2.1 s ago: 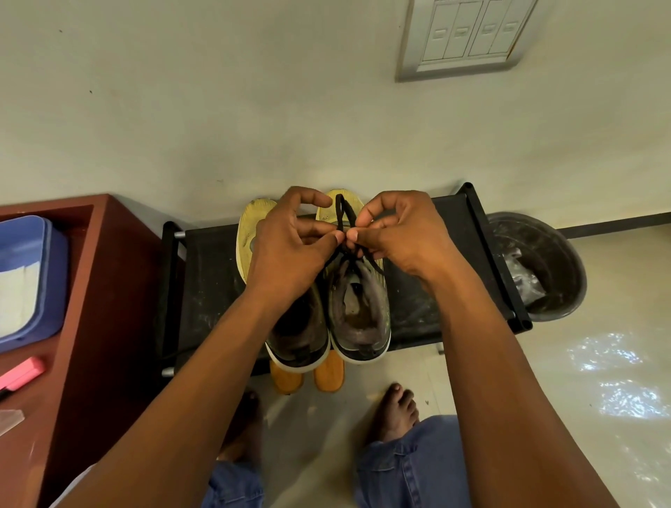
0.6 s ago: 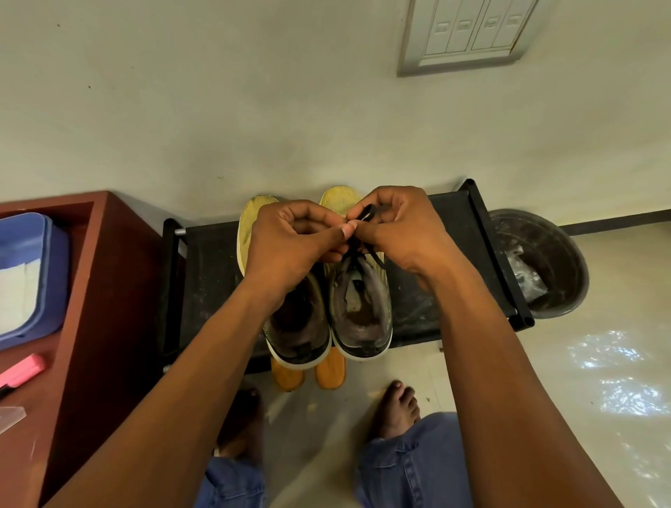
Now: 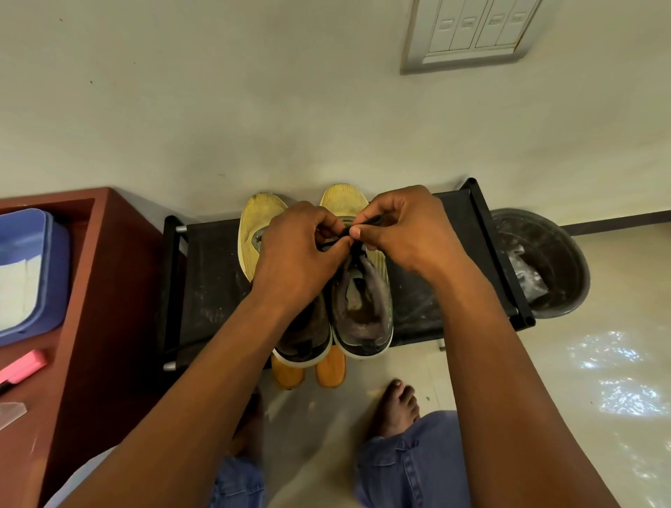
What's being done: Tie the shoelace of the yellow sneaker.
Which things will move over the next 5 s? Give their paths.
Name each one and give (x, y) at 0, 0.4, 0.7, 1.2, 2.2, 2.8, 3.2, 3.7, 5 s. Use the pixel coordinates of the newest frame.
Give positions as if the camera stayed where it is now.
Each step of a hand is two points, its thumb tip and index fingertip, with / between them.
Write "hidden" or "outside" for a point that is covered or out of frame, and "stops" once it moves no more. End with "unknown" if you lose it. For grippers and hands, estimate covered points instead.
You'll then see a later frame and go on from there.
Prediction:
yellow sneaker: (358, 279) (360, 277) (358, 277) (357, 274) (354, 273) (351, 247) stops
yellow sneaker: (301, 319) (301, 319) (301, 319) (301, 319) (301, 319) (264, 294) (253, 292) (235, 289) (229, 289)
left hand: (354, 235)/(344, 230) (354, 233)/(350, 241) (353, 217)/(360, 228) (339, 220)/(337, 230) (308, 221)/(314, 219) (260, 266)/(273, 257) (262, 281)/(261, 276) (252, 266)/(252, 268) (245, 259)/(233, 266)
right hand: (351, 230)/(355, 225) (357, 234)/(362, 229) (355, 237)/(361, 227) (371, 239)/(375, 236) (412, 226)/(397, 224) (307, 256)/(273, 240) (299, 251)/(298, 252) (298, 245)/(295, 250) (290, 252)/(292, 260)

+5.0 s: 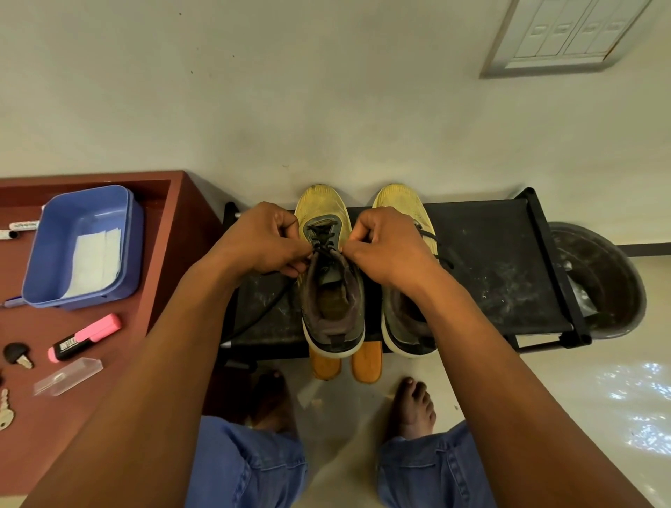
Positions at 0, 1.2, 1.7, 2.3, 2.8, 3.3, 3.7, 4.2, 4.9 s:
left hand: (306, 249)/(294, 254) (315, 212)/(311, 199) (309, 197)/(332, 187) (337, 246)/(315, 210) (324, 235)/(320, 235) (315, 233)/(316, 239) (311, 242)/(317, 242) (311, 238)/(315, 236) (305, 234)/(313, 240)
right hand: (350, 246)/(353, 253) (331, 234)/(345, 218) (329, 222)/(325, 229) (341, 226)/(333, 219) (331, 238)/(318, 232) (330, 250)/(323, 229) (334, 247)/(323, 224) (342, 256)/(324, 233) (320, 227)/(326, 226)

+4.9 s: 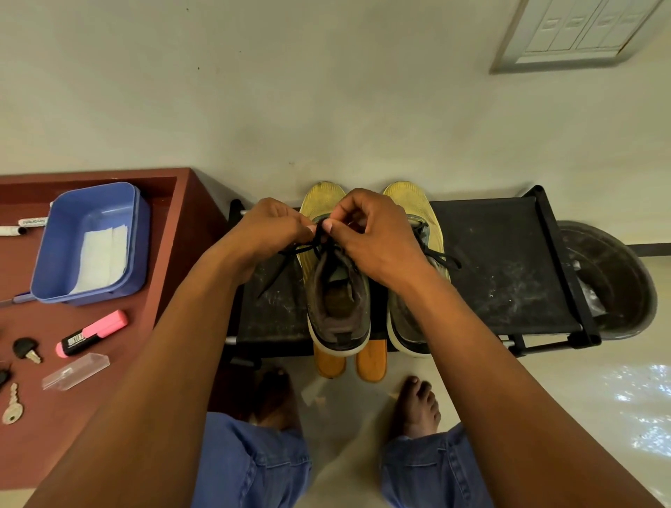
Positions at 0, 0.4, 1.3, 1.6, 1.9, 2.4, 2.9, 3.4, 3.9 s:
left hand: (311, 231)/(319, 238) (317, 230)/(325, 238) (313, 232)/(319, 237) (315, 236)/(311, 238) (306, 254)/(301, 258) (304, 262)/(296, 264) (312, 272)/(315, 268) (316, 240)/(301, 263) (324, 184)/(334, 197)
right hand: (326, 224)/(332, 224) (354, 207)/(355, 198) (350, 242)/(330, 225) (353, 234)/(346, 236) (379, 232)/(374, 237) (392, 230)/(395, 227) (363, 258)/(353, 252) (361, 238)/(372, 251) (345, 190)/(340, 202)

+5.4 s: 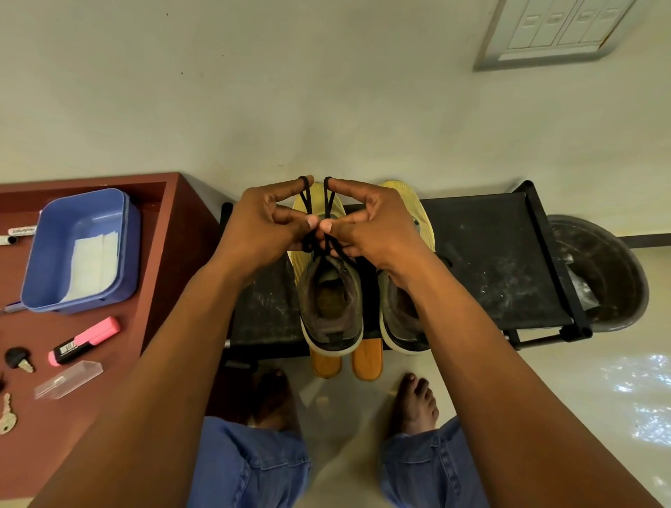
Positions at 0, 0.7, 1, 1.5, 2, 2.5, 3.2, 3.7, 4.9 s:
left hand: (315, 221)/(308, 178) (318, 235)/(304, 194) (318, 236)/(322, 161) (308, 210)/(283, 166) (326, 214)/(319, 219) (324, 242)/(325, 229) (327, 233)/(322, 227) (320, 231)/(324, 242) (301, 234)/(294, 245)
right hand: (323, 229)/(333, 183) (329, 232)/(336, 223) (320, 230)/(331, 232) (324, 227)/(328, 219) (325, 225)/(333, 222) (326, 225)/(327, 218) (327, 229)/(333, 227) (329, 233)/(333, 226) (344, 243)/(347, 243)

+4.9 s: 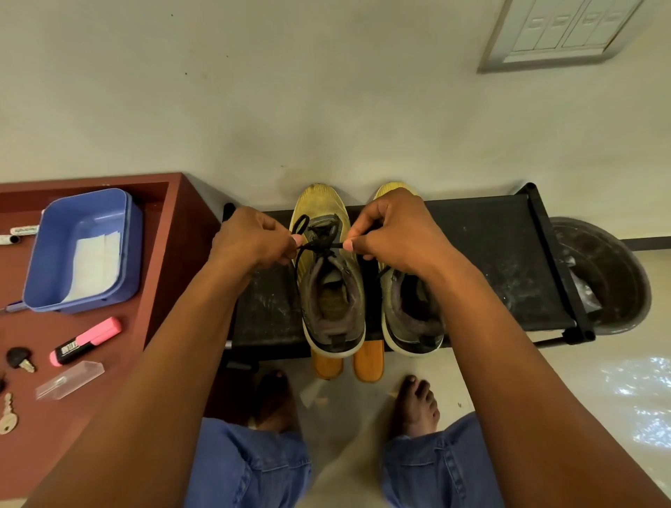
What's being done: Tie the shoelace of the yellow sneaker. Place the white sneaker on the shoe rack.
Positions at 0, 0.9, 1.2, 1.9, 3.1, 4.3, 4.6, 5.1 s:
yellow sneaker: (407, 288) (407, 288) (407, 288) (425, 288) (521, 291) (578, 275) (581, 278) (646, 327)
yellow sneaker: (329, 272) (327, 272) (327, 271) (326, 263) (404, 255) (474, 249) (474, 253) (467, 255)
left hand: (303, 234)/(296, 246) (293, 241)/(284, 243) (295, 241)/(286, 245) (361, 308)/(331, 315) (432, 338)/(423, 344) (523, 320)/(512, 313) (524, 334)/(507, 309) (448, 344)/(419, 343)
right hand: (346, 244)/(349, 244) (360, 257)/(361, 252) (361, 252)/(358, 252) (380, 283)/(386, 260) (475, 330)/(477, 315) (544, 332)/(539, 310) (544, 332)/(544, 307) (454, 318)/(472, 305)

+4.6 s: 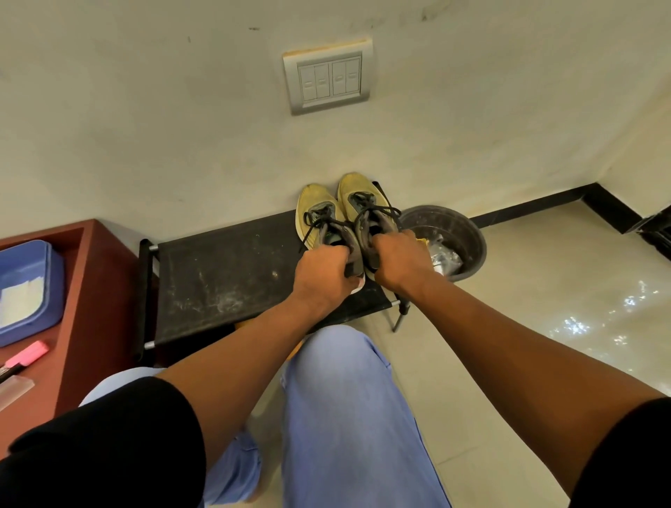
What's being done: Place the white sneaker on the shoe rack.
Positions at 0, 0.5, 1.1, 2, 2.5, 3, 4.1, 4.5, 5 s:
white and grey sneaker: hidden hidden hidden outside outside outside outside outside (147, 264)
white and grey sneaker: hidden hidden outside outside outside outside outside outside (216, 231)
left hand: (363, 273)/(351, 260) (278, 270)/(262, 276) outside outside outside outside unknown
right hand: (376, 269)/(376, 253) (268, 247)/(284, 241) outside outside outside outside outside outside (209, 286)/(213, 263)

